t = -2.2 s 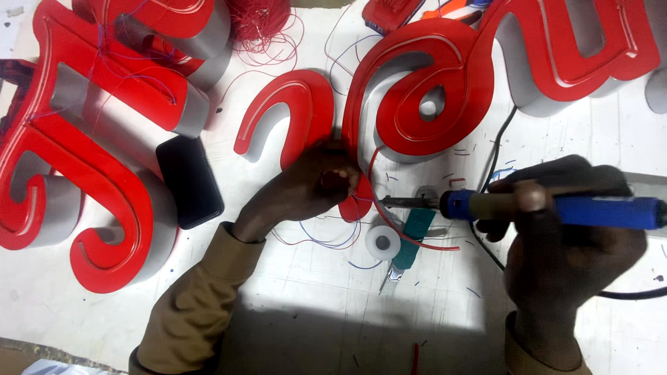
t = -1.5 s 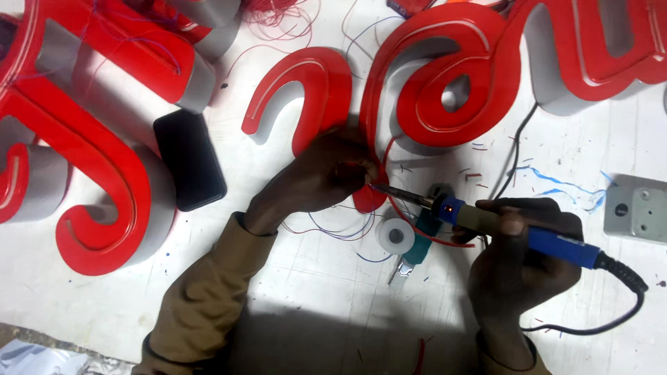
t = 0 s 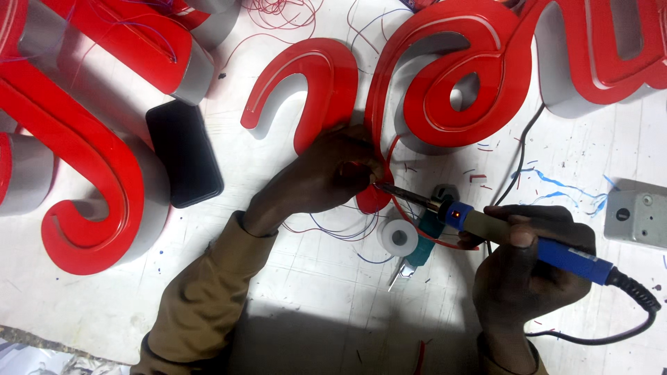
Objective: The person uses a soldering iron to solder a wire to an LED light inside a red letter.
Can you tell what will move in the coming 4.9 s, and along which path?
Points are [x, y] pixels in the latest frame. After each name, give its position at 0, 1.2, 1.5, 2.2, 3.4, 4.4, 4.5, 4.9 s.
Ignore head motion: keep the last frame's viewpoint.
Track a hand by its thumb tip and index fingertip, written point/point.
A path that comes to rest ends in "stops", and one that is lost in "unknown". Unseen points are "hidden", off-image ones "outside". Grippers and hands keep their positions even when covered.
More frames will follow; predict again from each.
blue and grey soldering iron: [492, 229] [489, 231] [513, 231] [494, 227] [549, 219] [618, 214] [628, 215] [622, 211]
thin red and blue lead wires: [347, 215] [351, 213] [352, 212] [355, 213] [371, 217] [391, 359] outside outside
left hand: [376, 179]/[381, 182] [376, 179]/[380, 185] [374, 182]/[379, 183] [373, 181]/[381, 183] [375, 179]/[377, 183] [360, 173]/[379, 173] [369, 187]/[383, 182] [386, 253]/[379, 229]
right hand: [522, 224]/[524, 227] [518, 229]/[523, 227] [552, 230]/[550, 232] [528, 225]/[527, 225] [605, 214]/[579, 219] outside/[636, 222] outside/[638, 218] outside/[640, 223]

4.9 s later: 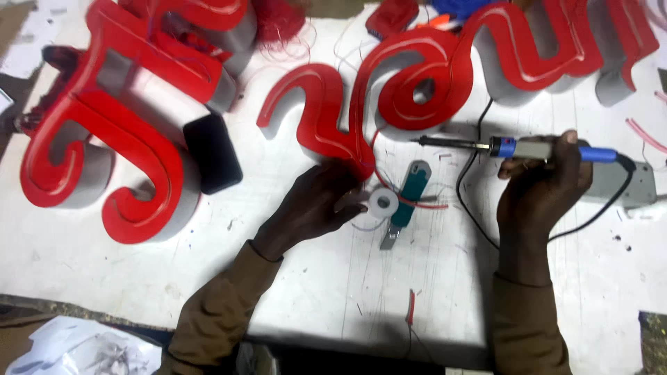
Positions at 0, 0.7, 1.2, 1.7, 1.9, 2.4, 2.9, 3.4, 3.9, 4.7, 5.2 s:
red cursive sign letters 'vaun': [450, 86] [450, 86] [450, 86] [450, 86] [450, 86] [450, 86] [450, 86] [447, 87] [466, 96] [464, 90] [468, 95]
thin red and blue lead wires: [360, 208] [355, 201] [343, 195] [353, 196] [350, 194] [357, 197] [362, 228] stops
left hand: [368, 207]/[362, 191] [345, 187]/[350, 181] [324, 192]/[303, 201] [342, 184]/[337, 190] [346, 169]/[348, 169] [374, 180]/[387, 174] [338, 162]/[352, 151] [349, 168]/[347, 138] [379, 191]/[374, 164] [369, 189]/[372, 159] [360, 87]/[377, 66]
right hand: [566, 133]/[545, 156] [558, 133]/[531, 161] [559, 133]/[535, 159] [551, 133]/[527, 157] [555, 133]/[531, 158] [562, 135]/[534, 152] [573, 134]/[542, 150] [570, 135]/[544, 146] [583, 138]/[551, 152] [569, 146]/[564, 151] [563, 144]/[560, 149]

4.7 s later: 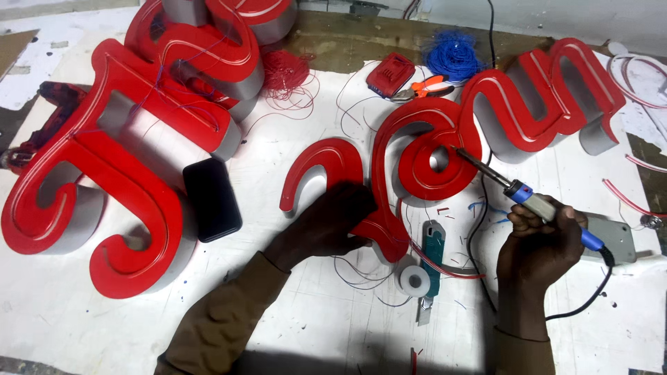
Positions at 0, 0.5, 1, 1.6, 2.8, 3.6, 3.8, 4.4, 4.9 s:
blue and grey soldering iron: [538, 206] [532, 206] [533, 204] [533, 205] [540, 206] [545, 208] [548, 211] [566, 216] [560, 213]
red cursive sign letters 'vaun': [463, 149] [465, 152] [465, 152] [465, 152] [465, 152] [465, 152] [466, 158] [447, 133] [442, 143]
thin red and blue lead wires: [365, 279] [365, 279] [365, 279] [365, 279] [365, 279] [365, 279] [365, 279] [365, 279] [338, 223]
loose thin red wire: hidden [347, 82] [348, 86] [346, 103] [236, 126] [255, 166] stops
left hand: [373, 240]/[376, 210] [362, 136]/[379, 117] [371, 131]/[366, 125] [339, 124]/[340, 125] [272, 134]/[272, 124] [338, 202]/[363, 183] [369, 273]/[385, 220] [321, 188]/[347, 171] [342, 230]/[356, 214]
right hand: [564, 211]/[558, 214] [558, 209]/[555, 212] [559, 207]/[555, 209] [560, 208]/[556, 210] [569, 208]/[562, 214] [574, 212]/[562, 214] [577, 215]/[568, 223] [598, 220]/[589, 230] [593, 217]/[586, 230]

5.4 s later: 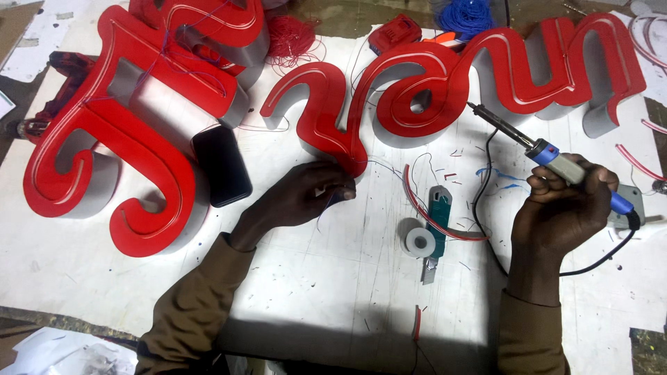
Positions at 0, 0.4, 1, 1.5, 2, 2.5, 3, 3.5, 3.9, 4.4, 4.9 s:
blue and grey soldering iron: [564, 168] [567, 166] [571, 168] [568, 168] [567, 165] [566, 167] [573, 167] [581, 160] [582, 160] [598, 169] [572, 170]
red cursive sign letters 'vaun': [447, 96] [447, 96] [447, 96] [447, 96] [447, 96] [447, 96] [447, 96] [449, 95] [445, 95] [457, 75] hidden
left hand: [350, 192]/[349, 197] [281, 170]/[310, 142] [403, 169]/[398, 169] [367, 225]/[384, 209] [408, 245]/[418, 239] [404, 326]/[412, 334] [406, 230]/[418, 235] [390, 127]/[390, 76] [376, 89]/[375, 53] [378, 42]/[376, 29] unknown
right hand: [600, 169]/[588, 179] [599, 169]/[592, 182] [604, 170]/[591, 181] [604, 173]/[592, 176] [606, 172]/[581, 166] [602, 174]/[583, 169] [608, 171]/[596, 180] [610, 171]/[604, 173] [611, 170]/[605, 172] [630, 176]/[623, 182] [608, 174]/[601, 180]

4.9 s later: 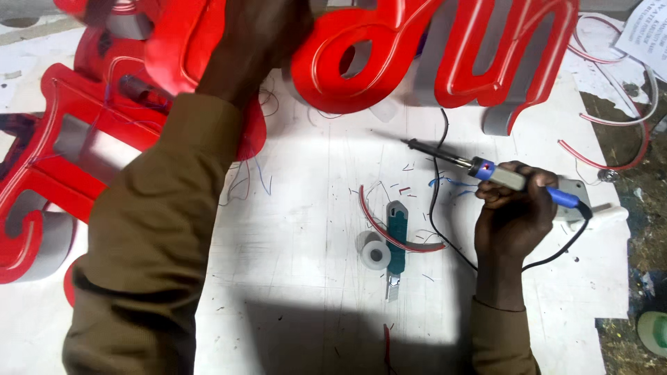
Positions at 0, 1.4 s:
blue and grey soldering iron: [504, 177] [476, 174]
right hand: [534, 179]/[530, 184] [460, 196]/[457, 185]

